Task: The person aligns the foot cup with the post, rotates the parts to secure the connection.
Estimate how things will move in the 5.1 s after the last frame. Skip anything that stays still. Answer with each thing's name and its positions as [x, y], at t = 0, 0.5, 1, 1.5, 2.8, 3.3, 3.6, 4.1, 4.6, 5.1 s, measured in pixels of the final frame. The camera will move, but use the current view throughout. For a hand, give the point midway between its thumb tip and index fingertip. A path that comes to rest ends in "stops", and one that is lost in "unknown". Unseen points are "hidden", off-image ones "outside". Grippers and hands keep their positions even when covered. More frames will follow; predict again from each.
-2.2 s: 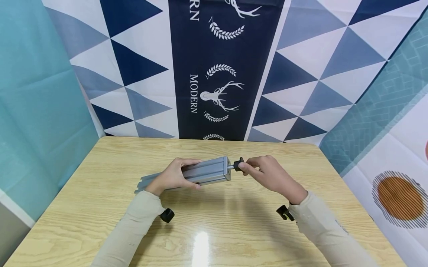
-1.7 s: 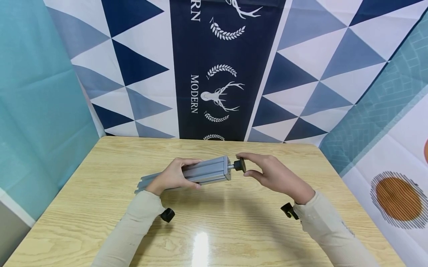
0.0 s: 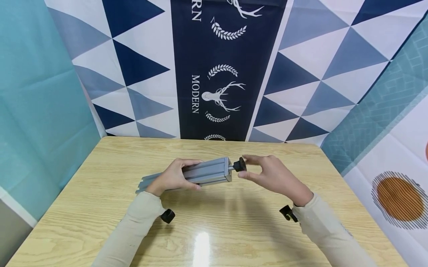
right hand: [246, 165] [247, 170] [248, 166] [248, 174] [246, 168] [246, 172] [247, 167] [247, 167] [250, 168] [244, 167]

